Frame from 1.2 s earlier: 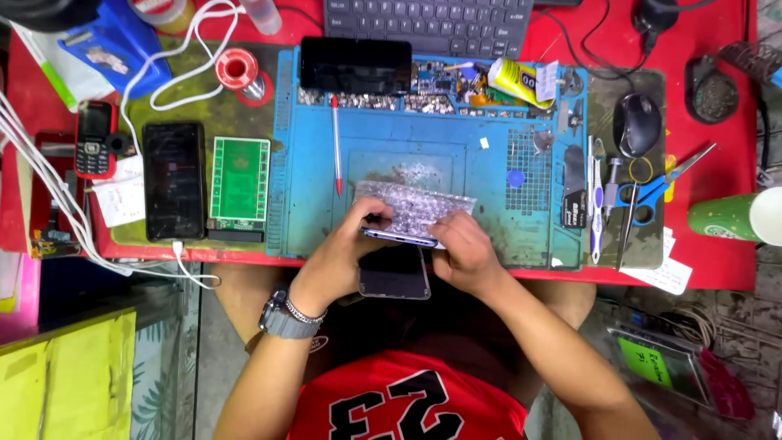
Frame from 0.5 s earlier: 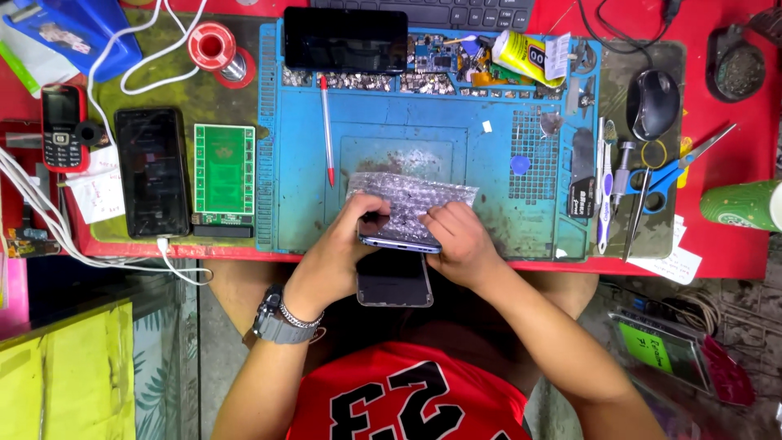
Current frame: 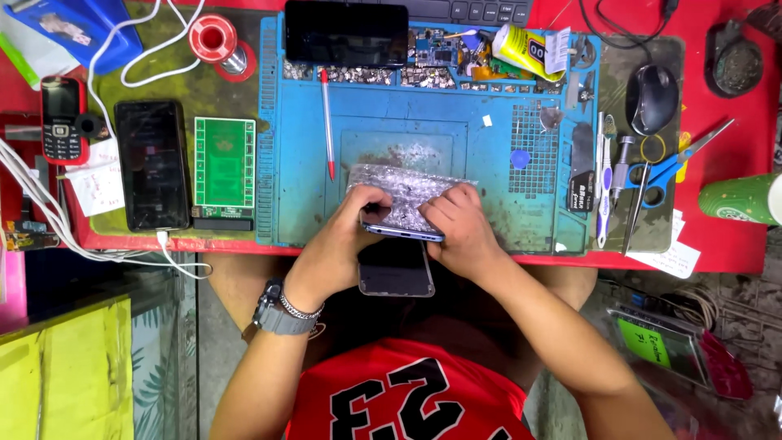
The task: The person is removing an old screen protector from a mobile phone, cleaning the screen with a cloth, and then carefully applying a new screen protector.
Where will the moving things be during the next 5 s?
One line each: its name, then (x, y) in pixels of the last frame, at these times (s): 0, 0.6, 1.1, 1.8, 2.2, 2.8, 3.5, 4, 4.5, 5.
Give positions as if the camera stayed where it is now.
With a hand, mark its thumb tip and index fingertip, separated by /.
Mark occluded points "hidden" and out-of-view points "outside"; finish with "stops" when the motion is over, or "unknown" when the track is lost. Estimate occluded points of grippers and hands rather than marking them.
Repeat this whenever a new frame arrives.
blue smartphone with loose black screen panel: (398, 242) (386, 204) (397, 235) (391, 243) (392, 248) (371, 192) (383, 202) stops
left hand: (398, 241)/(394, 205) (373, 230)/(389, 225) (402, 249)/(396, 209) (401, 238)/(398, 207) (402, 244)/(402, 207) (394, 210)/(389, 197) (404, 222)/(396, 201) (428, 221)/(414, 209) (435, 219)/(422, 209) (422, 217)/(421, 214)
right hand: (431, 228)/(424, 213) (426, 218)/(419, 213) (427, 217)/(427, 222) (430, 227)/(426, 224) (430, 238)/(429, 227) (436, 221)/(435, 206) (447, 212)/(441, 202) (460, 222)/(454, 206) (460, 220)/(469, 230) (468, 227)/(464, 228)

